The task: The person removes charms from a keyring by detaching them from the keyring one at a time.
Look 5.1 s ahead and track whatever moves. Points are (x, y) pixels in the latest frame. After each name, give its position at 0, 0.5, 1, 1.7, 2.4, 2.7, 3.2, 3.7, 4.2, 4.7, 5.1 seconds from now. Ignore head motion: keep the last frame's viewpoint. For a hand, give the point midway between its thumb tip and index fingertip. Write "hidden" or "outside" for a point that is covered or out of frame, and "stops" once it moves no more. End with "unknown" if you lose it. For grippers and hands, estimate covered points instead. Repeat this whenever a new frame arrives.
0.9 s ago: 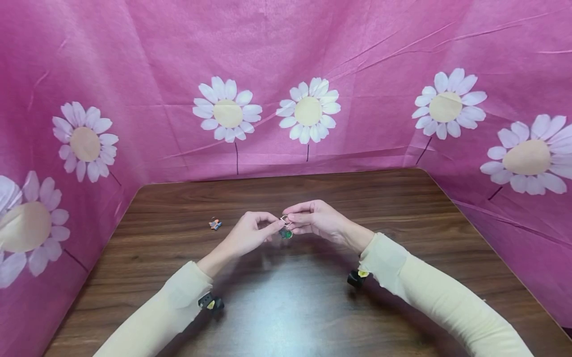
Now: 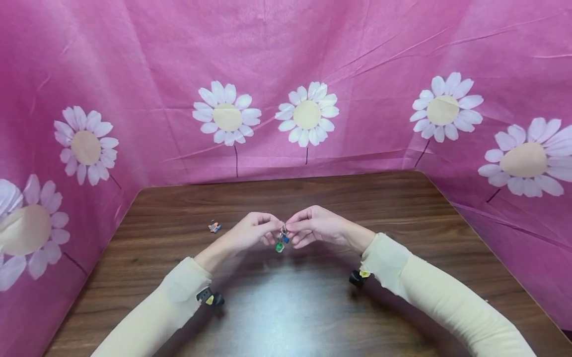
green and white charm: (280, 246) (284, 241) (284, 247) (280, 250) (275, 254) (278, 252) (273, 247) (275, 247) (270, 247) (272, 249) (270, 254)
blue charm: (285, 239) (286, 230) (285, 236) (288, 239) (288, 245) (293, 242) (285, 233) (288, 235) (288, 235) (290, 248) (289, 253)
left hand: (288, 229) (291, 230) (292, 231) (292, 234) (292, 237) (294, 236) (291, 229) (293, 230) (290, 232) (290, 236) (291, 240)
right hand: (291, 231) (295, 225) (298, 228) (298, 235) (296, 240) (300, 242) (294, 234) (297, 233) (294, 232) (297, 235) (298, 238)

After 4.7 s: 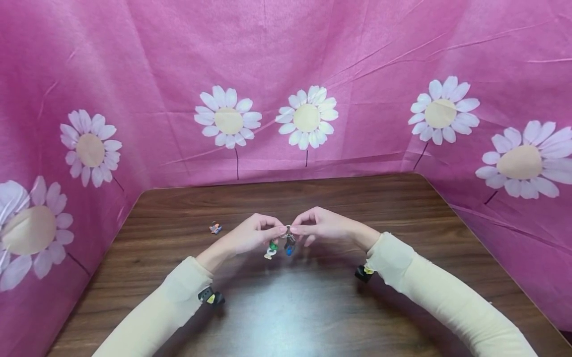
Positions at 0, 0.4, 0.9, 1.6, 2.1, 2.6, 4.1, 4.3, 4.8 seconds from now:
blue charm: (290, 249) (288, 254) (289, 247) (294, 252) (285, 246) (288, 252) (295, 255) (291, 264) (287, 247)
left hand: (290, 237) (291, 241) (291, 238) (292, 242) (288, 245) stops

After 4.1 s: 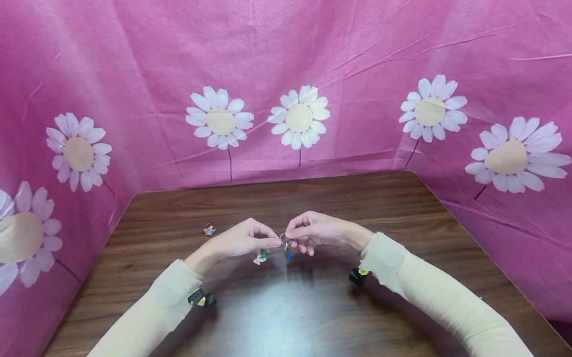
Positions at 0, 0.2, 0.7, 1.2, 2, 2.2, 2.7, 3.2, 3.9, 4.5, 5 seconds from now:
green and white charm: (261, 257) (260, 257) (258, 252) (259, 260) (251, 262) (236, 262) (194, 256) (185, 252) stops
blue charm: (289, 255) (285, 263) (281, 247) (287, 244) (301, 245) (310, 246) (318, 249) (319, 249) (316, 249) (309, 247) (300, 241)
metal keyring with clasp: (284, 239) (286, 242) (280, 232) (284, 224) (295, 223) (298, 223) (306, 226) (306, 226) (304, 224) (299, 222) (292, 219)
left hand: (285, 249) (285, 249) (284, 247) (283, 251) (271, 248) (256, 247) (205, 239) (183, 237) (181, 237) (203, 234) (270, 231)
right hand: (292, 242) (291, 243) (287, 230) (291, 224) (299, 220) (303, 221) (310, 223) (311, 225) (308, 224) (303, 223) (297, 213)

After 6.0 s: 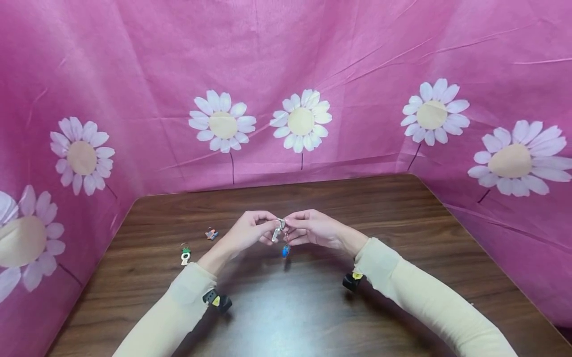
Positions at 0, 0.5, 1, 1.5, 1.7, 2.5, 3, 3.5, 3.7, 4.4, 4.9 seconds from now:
blue charm: (286, 252) (289, 245) (287, 240) (291, 241) (288, 240) (283, 242) (284, 241) (291, 241) (297, 241) (303, 236) (303, 238)

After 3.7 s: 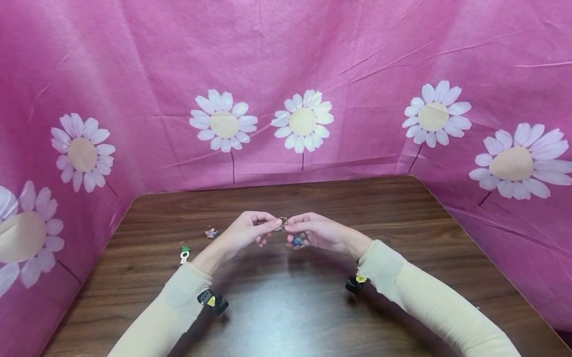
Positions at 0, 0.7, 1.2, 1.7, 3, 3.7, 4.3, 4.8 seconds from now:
left hand: (285, 227) (285, 230) (289, 231) (289, 233) (288, 228) (290, 238) stops

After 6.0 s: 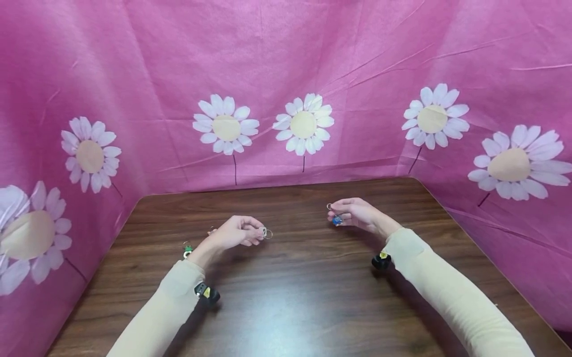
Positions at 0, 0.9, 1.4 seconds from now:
right hand: (336, 209) (348, 216) (348, 215)

